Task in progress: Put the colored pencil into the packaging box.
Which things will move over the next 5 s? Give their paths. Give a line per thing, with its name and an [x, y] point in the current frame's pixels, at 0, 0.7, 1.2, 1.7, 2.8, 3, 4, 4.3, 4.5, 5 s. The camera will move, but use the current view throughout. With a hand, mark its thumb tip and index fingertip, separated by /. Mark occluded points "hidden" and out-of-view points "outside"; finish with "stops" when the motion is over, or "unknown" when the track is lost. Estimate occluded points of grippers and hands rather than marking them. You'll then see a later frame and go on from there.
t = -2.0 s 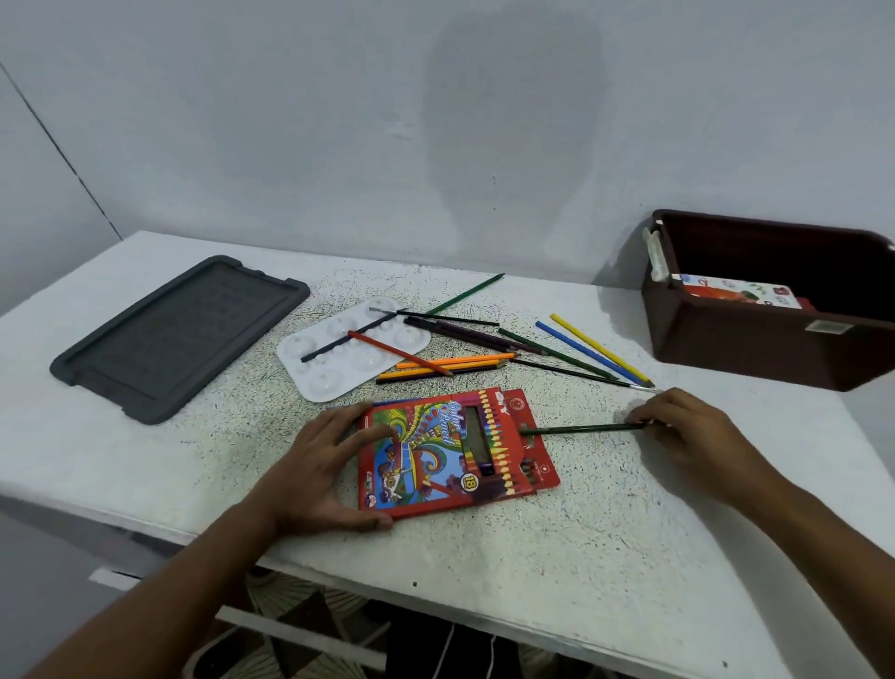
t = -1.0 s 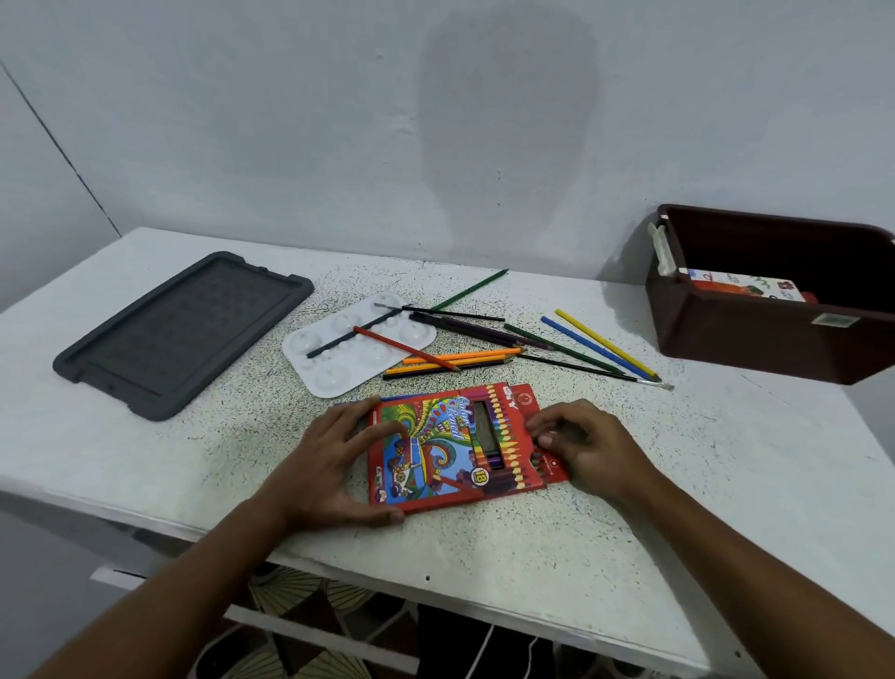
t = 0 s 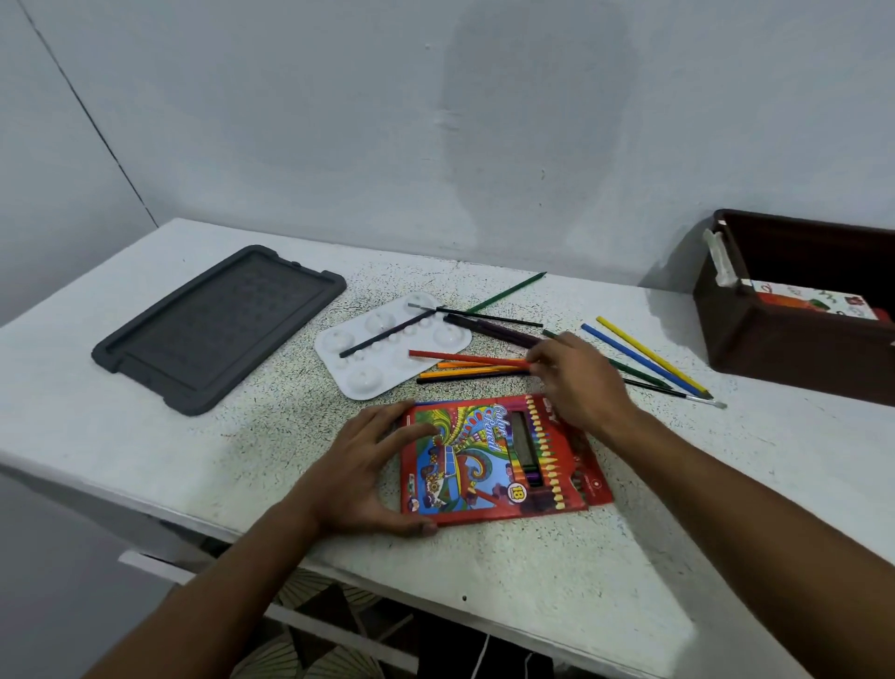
red colored pencil: [473, 358] [628, 435] [574, 439] hidden hidden hidden hidden hidden hidden hidden
dark navy colored pencil: [473, 375] [473, 375] [473, 375] [473, 375] [562, 395] [627, 413] hidden hidden hidden hidden
light orange colored pencil: [475, 371] [475, 371] [475, 371] [475, 371] [475, 371] [475, 371] [475, 371] [475, 371] [475, 371] [493, 382]
right hand: [533, 360]/[526, 357] [691, 443]/[671, 432] [590, 453]/[572, 441] [581, 427]/[563, 416] [632, 394]/[618, 389] [706, 422]/[687, 414] [579, 444]/[563, 442] [575, 395]/[555, 385] [554, 375]/[540, 352] [546, 378]/[539, 369]

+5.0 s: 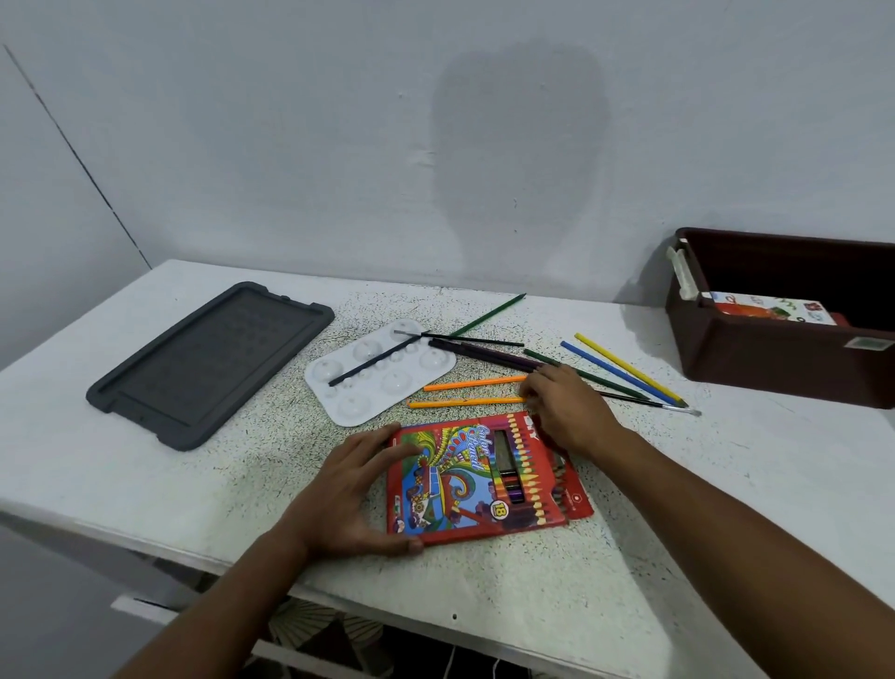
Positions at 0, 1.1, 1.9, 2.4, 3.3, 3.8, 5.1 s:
light orange colored pencil: [471, 402] [512, 465] hidden hidden hidden hidden hidden
orange colored pencil: [480, 382] [480, 382] [480, 382] [483, 381] [554, 450] [513, 459] hidden
right hand: [527, 396]/[520, 387] [570, 450]/[542, 449] [531, 388]/[521, 366] [533, 375]/[529, 365] [605, 444]/[587, 437] [562, 448]/[543, 439] [657, 387]/[651, 383]

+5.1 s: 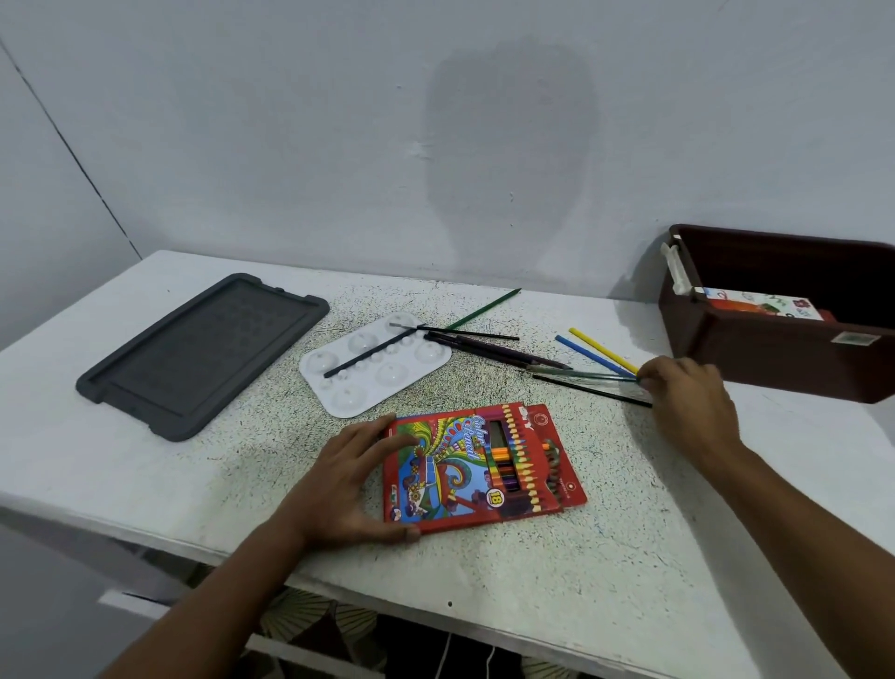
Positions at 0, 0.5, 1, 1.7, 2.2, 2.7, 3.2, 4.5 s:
dark green colored pencil: [587, 374] [577, 432] [548, 438] hidden hidden hidden hidden hidden
blue colored pencil: [598, 358] [598, 358] [598, 358] [607, 363] [615, 360] [599, 412] [544, 428] hidden
right hand: [650, 381]/[644, 377] [610, 428]/[592, 425] [556, 432]/[541, 432] [660, 387]/[643, 373] [666, 403]/[649, 386] [667, 413]/[651, 407] [578, 423]/[553, 415] [667, 390]/[659, 383]

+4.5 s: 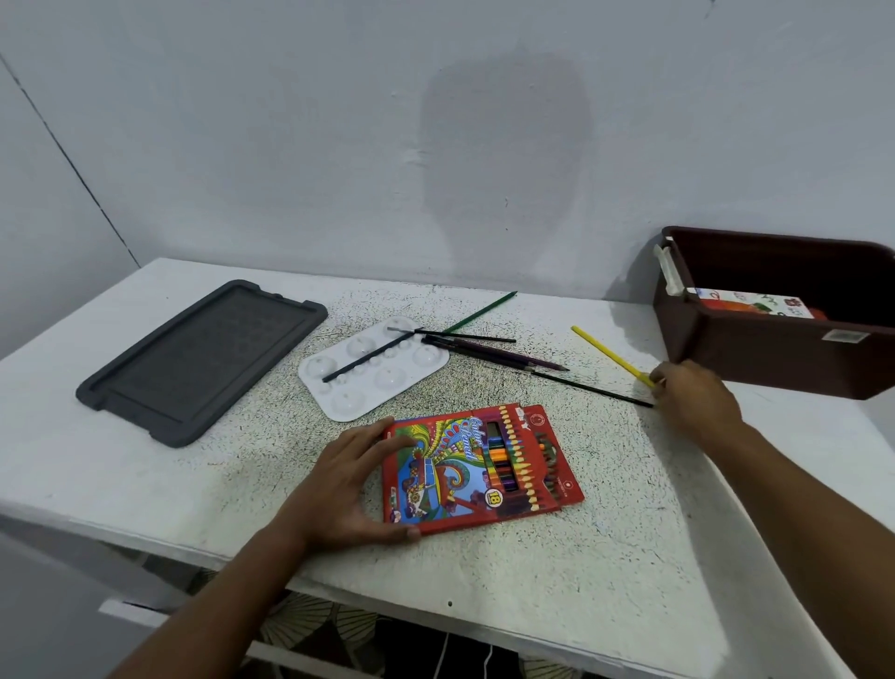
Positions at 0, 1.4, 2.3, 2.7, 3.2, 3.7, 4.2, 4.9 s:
maroon colored pencil: [510, 354] [510, 354] [500, 353] [525, 346] [593, 418] [533, 423] hidden hidden
right hand: [662, 389]/[655, 383] [545, 423]/[525, 418] [559, 364]/[552, 359] [589, 354]/[579, 349] [658, 421]/[645, 414] [555, 417]/[544, 420] [535, 403]/[525, 404] [519, 366]/[513, 358]

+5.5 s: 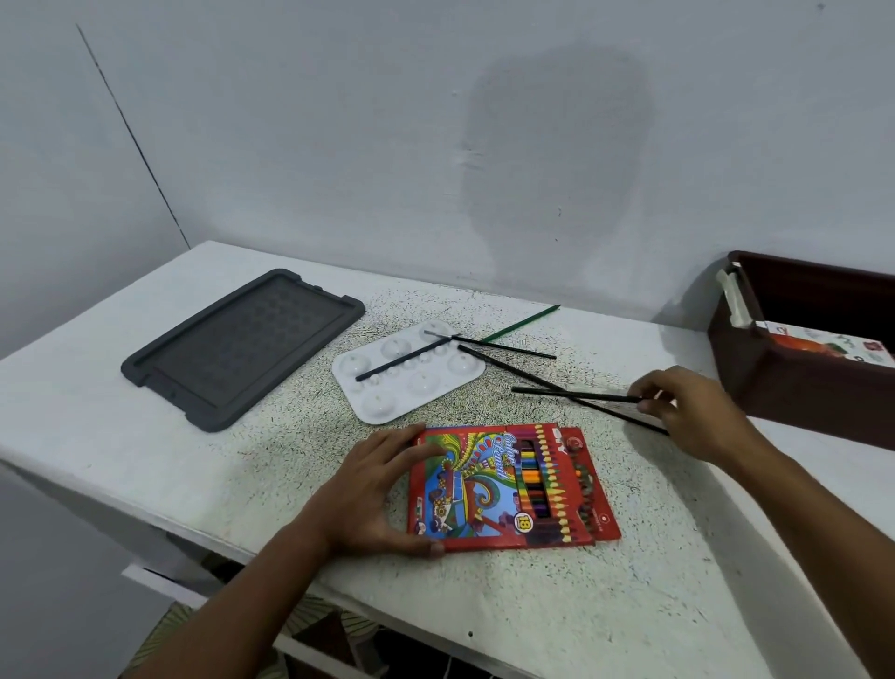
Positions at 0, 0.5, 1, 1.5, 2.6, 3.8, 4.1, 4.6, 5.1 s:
black colored pencil: [576, 395] [631, 442] [570, 441] hidden hidden hidden hidden hidden hidden
dark brown colored pencil: [515, 371] [515, 371] [515, 371] [515, 371] [603, 409] hidden hidden hidden hidden
green colored pencil: [520, 323] [520, 323] [520, 323] [520, 323] [520, 323] [520, 323] [520, 323] [505, 331] [542, 330]
left hand: [442, 546]/[444, 442] [443, 546]/[445, 443] [442, 548]/[446, 447] [442, 547]/[444, 446] [444, 545]/[445, 447] [443, 519]/[444, 442] [433, 475]/[431, 432] [424, 464]/[422, 425] [443, 496]/[432, 431]
right hand: [639, 406]/[630, 400] [714, 457]/[692, 447] [588, 439]/[568, 431] [570, 425]/[556, 419] [672, 413]/[659, 407] [570, 425]/[551, 418] [564, 361]/[546, 350] [546, 334]/[528, 320] [589, 336]/[577, 336]

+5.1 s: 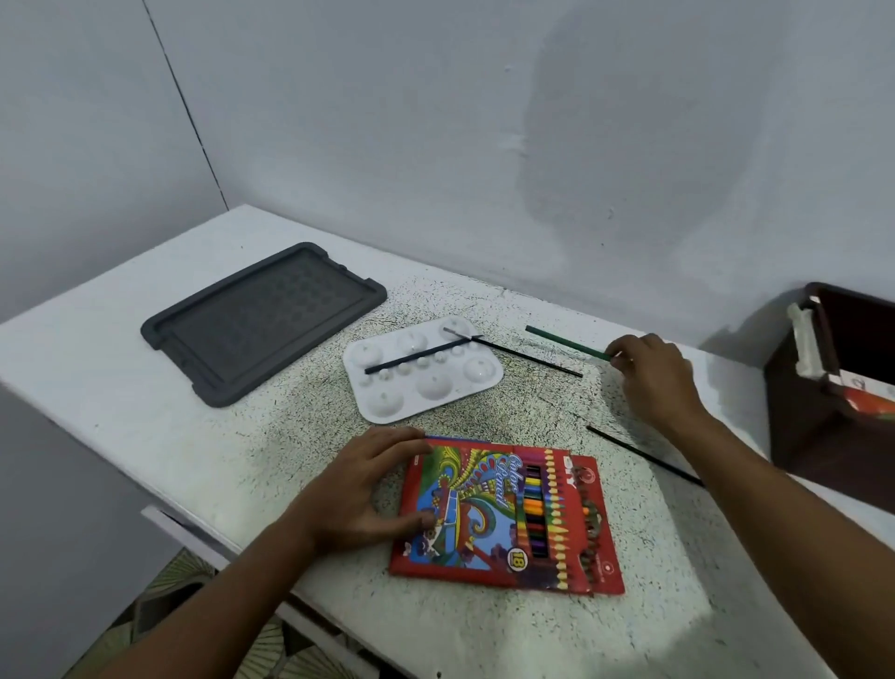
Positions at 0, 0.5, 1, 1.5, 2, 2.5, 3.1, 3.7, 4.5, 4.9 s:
green colored pencil: [571, 344] [632, 471] [625, 473] [581, 459] hidden hidden hidden hidden hidden hidden
dark blue colored pencil: [420, 354] [420, 354] [420, 354] [420, 354] [420, 354] [420, 354] [403, 358] [440, 333] [637, 493] [617, 481]
left hand: [433, 517]/[433, 442] [428, 565]/[446, 453] [428, 577]/[449, 461] [427, 573]/[448, 459] [429, 553]/[442, 452] [423, 476]/[417, 447] [423, 472]/[416, 445] [421, 475]/[417, 445] [425, 483]/[416, 447] [428, 492]/[422, 451]
right hand: [623, 358]/[609, 355] [693, 490]/[675, 473] [682, 488]/[654, 471] [601, 458]/[576, 444] [573, 456]/[557, 429] [476, 366]/[456, 335] [436, 347]/[426, 335] [468, 347]/[461, 340] [686, 507]/[665, 496] [655, 486]/[619, 472]

